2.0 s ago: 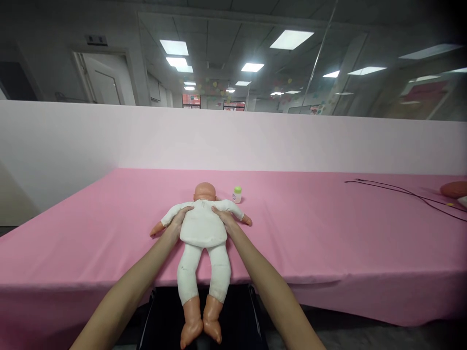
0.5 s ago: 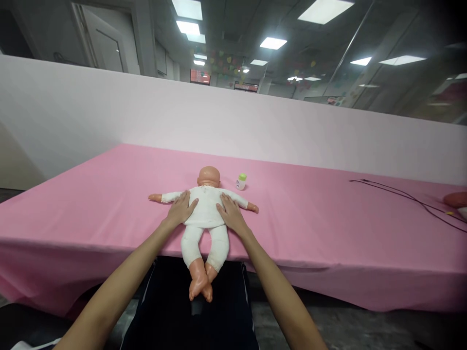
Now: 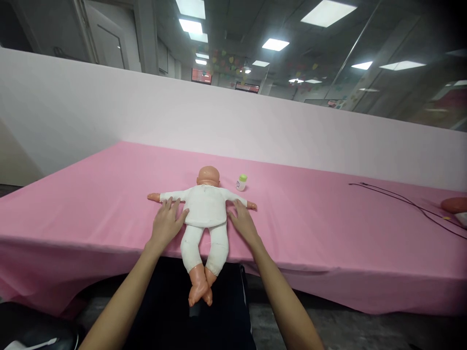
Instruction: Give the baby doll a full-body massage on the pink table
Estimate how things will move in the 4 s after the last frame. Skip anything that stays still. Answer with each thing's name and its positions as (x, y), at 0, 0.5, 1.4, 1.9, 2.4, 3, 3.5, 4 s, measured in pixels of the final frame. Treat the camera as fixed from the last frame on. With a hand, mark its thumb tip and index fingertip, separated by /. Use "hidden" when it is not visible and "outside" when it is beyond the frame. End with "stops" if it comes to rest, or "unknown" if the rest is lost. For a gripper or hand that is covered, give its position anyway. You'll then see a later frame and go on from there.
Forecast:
left hand: (186, 209)/(180, 201) (188, 247)/(191, 223) (230, 166)/(242, 174) (231, 170)/(248, 179) (213, 177)/(213, 173) (199, 184)/(199, 189) (204, 187)/(204, 190) (204, 187)/(204, 192)
right hand: (229, 210)/(230, 200) (221, 245)/(224, 221) (246, 183)/(243, 174) unknown

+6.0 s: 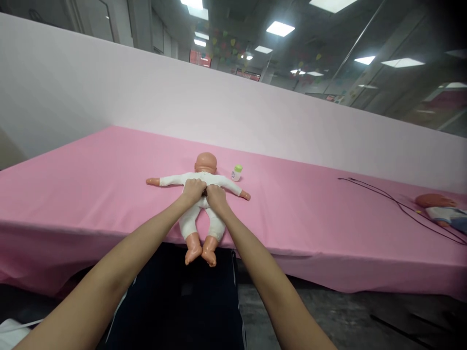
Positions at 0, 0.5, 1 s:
left hand: (204, 189)/(201, 193) (202, 201)/(202, 205) (197, 175)/(197, 178)

